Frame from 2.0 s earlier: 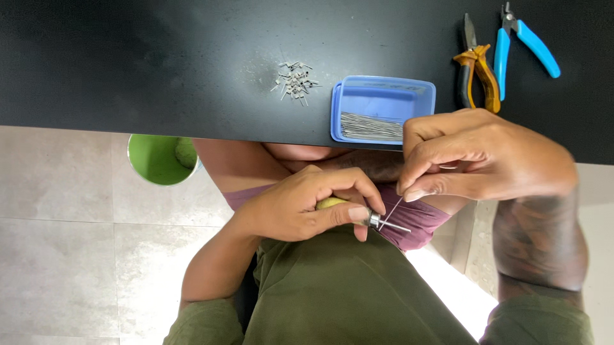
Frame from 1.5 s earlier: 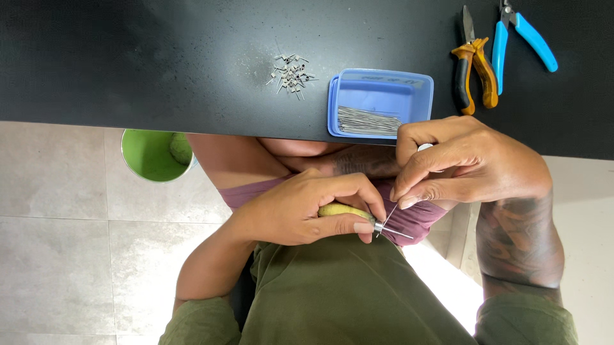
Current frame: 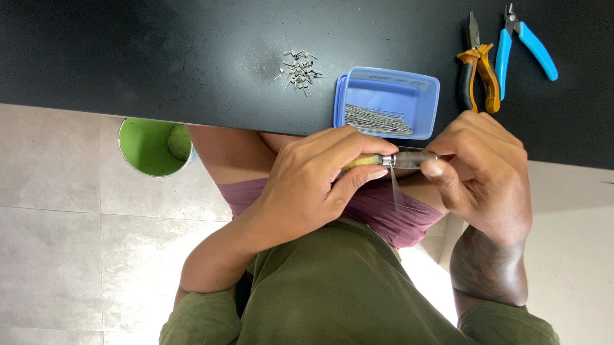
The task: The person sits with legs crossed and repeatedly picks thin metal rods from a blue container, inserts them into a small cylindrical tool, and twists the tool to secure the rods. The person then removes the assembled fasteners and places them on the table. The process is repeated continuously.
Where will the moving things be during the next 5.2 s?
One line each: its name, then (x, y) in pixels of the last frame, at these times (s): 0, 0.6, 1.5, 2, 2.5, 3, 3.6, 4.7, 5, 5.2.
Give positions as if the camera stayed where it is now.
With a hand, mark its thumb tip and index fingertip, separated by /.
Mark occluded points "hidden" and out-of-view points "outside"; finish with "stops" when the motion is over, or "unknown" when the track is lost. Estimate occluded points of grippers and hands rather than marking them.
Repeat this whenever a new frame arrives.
yellow-handled mandrel tool: (372, 160) (378, 158) (379, 153) (380, 155) (374, 148) (246, 86) (329, 167) (364, 200) (369, 199) (348, 164)
metal cylindrical winding tool: (416, 160) (418, 158) (423, 154) (421, 154) (421, 156) hidden hidden hidden hidden (446, 154)
thin metal rod: (395, 186) (393, 181) (397, 167) (398, 162) (405, 151) hidden hidden hidden hidden hidden
thin metal rod: hidden hidden hidden hidden hidden hidden hidden (394, 188) (400, 164) (365, 123)
left hand: (383, 167)/(389, 150) (365, 153)/(401, 149) (353, 151)/(404, 142) (361, 151)/(402, 143) (388, 160)/(362, 134) (257, 56)/(233, 72) (340, 160)/(329, 152) (373, 207)/(381, 199) (375, 202)/(390, 201) (357, 167)/(369, 160)
right hand: (427, 162)/(435, 162) (431, 164)/(433, 165) (419, 172)/(426, 135) (419, 184)/(422, 125) (423, 159)/(421, 171) (428, 97)/(413, 89) (397, 120)/(398, 114) (400, 183)/(401, 183) (411, 177)/(379, 126) (432, 162)/(437, 150)

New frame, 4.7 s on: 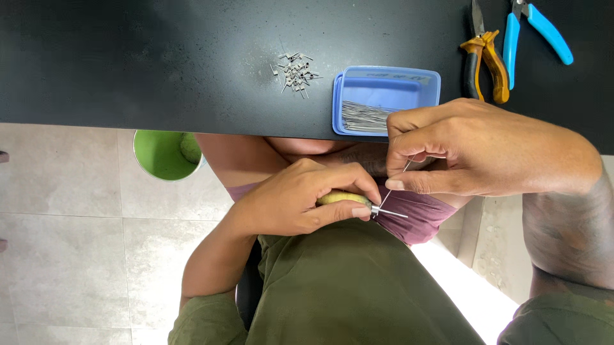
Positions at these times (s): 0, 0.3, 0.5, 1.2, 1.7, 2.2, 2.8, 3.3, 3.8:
yellow-handled mandrel tool: (359, 203) (362, 203) (339, 169) (351, 169) (364, 163) (369, 163) (372, 161) stops
metal cylindrical winding tool: hidden hidden (441, 154) (400, 168) (405, 158) (414, 159) (415, 158) (416, 157) (417, 152)
thin metal rod: (391, 189) (393, 166) (354, 126) (370, 139) (382, 160) (391, 185) (395, 159) stops
left hand: (367, 211)/(376, 201) (367, 207)/(385, 204) (347, 171)/(361, 163) (358, 176)/(372, 157) (355, 157)/(371, 154) (368, 162)/(385, 154) (372, 160)/(391, 146) (368, 155)/(397, 148) (372, 155)/(380, 150)
right hand: (397, 184)/(399, 184) (405, 179)/(371, 127) (427, 163)/(431, 151) (405, 172)/(421, 165) (404, 166)/(421, 155) (412, 165)/(429, 157) (434, 160)/(435, 159) (436, 156)/(434, 165) (409, 162)/(421, 152)

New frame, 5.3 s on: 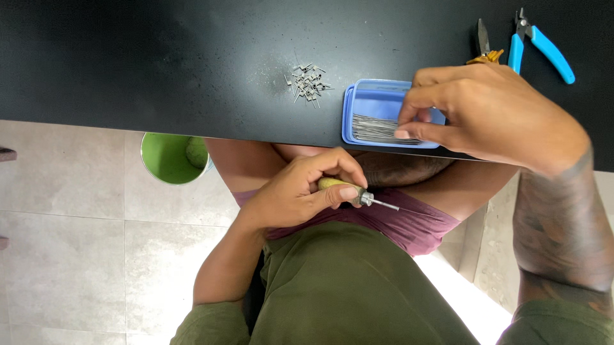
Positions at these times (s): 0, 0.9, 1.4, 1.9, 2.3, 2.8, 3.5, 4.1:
yellow-handled mandrel tool: (352, 193) (369, 220) (349, 174) (349, 174) (361, 173) (372, 166) (368, 164) (374, 165)
metal cylindrical winding tool: hidden hidden (428, 181) (425, 171) (406, 173) (413, 162) (418, 163) (422, 163)
thin metal rod: hidden (398, 214) (367, 140) (368, 138) (381, 151) (391, 163) (395, 184) (398, 176)
left hand: (356, 190)/(362, 186) (375, 228)/(387, 224) (356, 178)/(370, 171) (356, 180)/(372, 166) (366, 177)/(378, 164) (368, 163)/(385, 156) (357, 162)/(399, 159) (357, 161)/(399, 153)
right hand: (403, 133)/(411, 130) (407, 205)/(410, 201) (419, 194)/(415, 161) (415, 183)/(446, 168) (414, 177)/(427, 167) (413, 170)/(430, 157) (440, 162)/(441, 176) (410, 190)/(422, 136)

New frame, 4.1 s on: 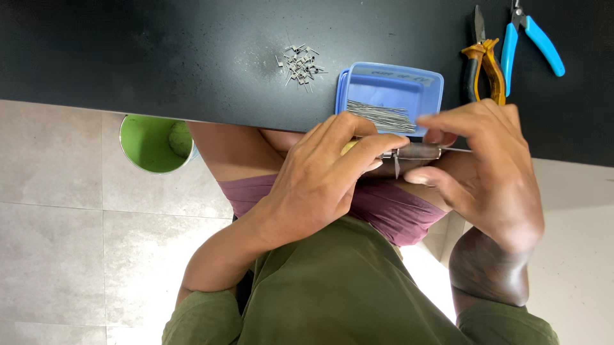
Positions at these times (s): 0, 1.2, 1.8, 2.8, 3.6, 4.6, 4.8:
yellow-handled mandrel tool: (372, 152) (341, 132) (288, 122) (348, 178) (362, 198) (347, 159) (350, 160)
metal cylindrical winding tool: (420, 151) (427, 150) hidden (450, 95) hidden (431, 163) (423, 157)
thin metal rod: (396, 164) (365, 138) hidden hidden hidden hidden hidden
thin metal rod: hidden hidden hidden hidden (390, 194) (366, 119) (369, 118)
left hand: (354, 148)/(399, 140) (353, 117)/(323, 118) (293, 102)/(274, 105) (354, 190)/(362, 174) (372, 204)/(375, 198) (356, 165)/(369, 157) (359, 164)/(371, 157)
right hand: (408, 179)/(421, 123) (413, 168)/(434, 143) (379, 118)/(394, 112) (411, 120)/(409, 121) (401, 185)/(409, 185) (419, 178)/(414, 151) (411, 170)/(437, 149)

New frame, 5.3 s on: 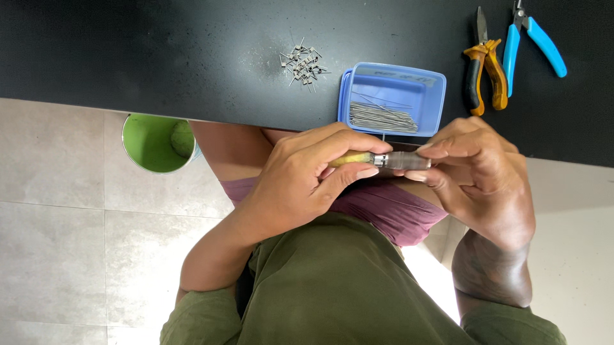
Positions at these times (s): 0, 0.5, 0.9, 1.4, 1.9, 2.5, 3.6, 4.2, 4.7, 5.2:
yellow-handled mandrel tool: (365, 158) (374, 153) (380, 156) (381, 155) (384, 156) (380, 153) (307, 147) (358, 184) (365, 201) (370, 210)
metal cylindrical winding tool: (409, 161) (416, 156) (423, 154) (426, 153) (426, 156) (427, 154) hidden hidden hidden hidden
thin metal rod: (384, 140) (395, 154) (401, 177) (407, 144) (405, 147) (404, 154) hidden hidden hidden hidden
thin metal rod: hidden hidden hidden hidden hidden hidden hidden (392, 178) (395, 195) (399, 195)
left hand: (371, 166)/(384, 149) (374, 154)/(385, 145) (381, 155)/(401, 143) (381, 154)/(386, 147) (385, 155)/(396, 144) (388, 161)/(383, 149) (323, 135)/(303, 131) (365, 192)/(375, 183) (376, 206)/(381, 199) (380, 217)/(397, 215)
right hand: (417, 170)/(431, 152) (414, 165)/(433, 147) (424, 156)/(443, 151) (433, 165)/(440, 148) (443, 166)/(438, 154) (421, 163)/(427, 158) (382, 116)/(396, 110) (416, 181)/(407, 176) (401, 197)/(392, 193) (405, 198)/(394, 197)

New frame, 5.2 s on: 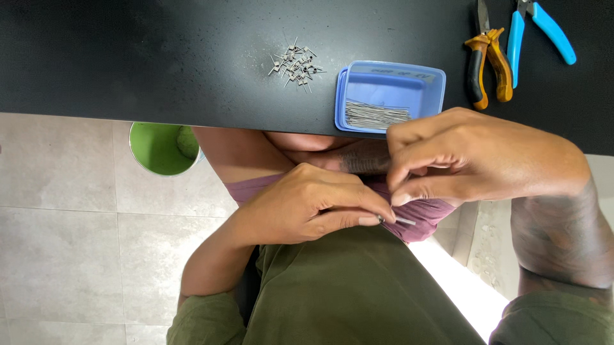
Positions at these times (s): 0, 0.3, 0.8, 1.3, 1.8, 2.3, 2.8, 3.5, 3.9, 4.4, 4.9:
yellow-handled mandrel tool: (365, 214) (342, 166) (343, 166) (356, 161) (371, 154) (370, 153) (372, 153) (369, 152) (369, 151) (278, 107) (308, 158)
metal cylindrical winding tool: hidden (429, 162) (405, 162) (408, 155) (411, 149) (418, 147) (419, 148) (420, 151) (420, 151) (465, 109) hidden
thin metal rod: (394, 196) (358, 124) (360, 130) (374, 173) (388, 152) (392, 148) (394, 146) (394, 160) (396, 151) hidden hidden
left hand: (375, 221)/(392, 218) (349, 170)/(364, 160) (351, 172)/(365, 154) (363, 164)/(373, 148) (362, 149)/(380, 141) (367, 152)/(371, 148) (369, 149)/(372, 147) (353, 145)/(398, 140) (376, 161)/(363, 152) (279, 80)/(260, 90) (320, 142)/(298, 140)
right hand: (401, 200)/(390, 199) (424, 172)/(416, 153) (394, 186)/(422, 161) (410, 165)/(427, 144) (412, 153)/(430, 144) (419, 156)/(435, 137) (431, 158)/(432, 138) (439, 179)/(412, 116) (418, 160)/(424, 156) (439, 108)/(422, 86) (388, 112)/(394, 111)

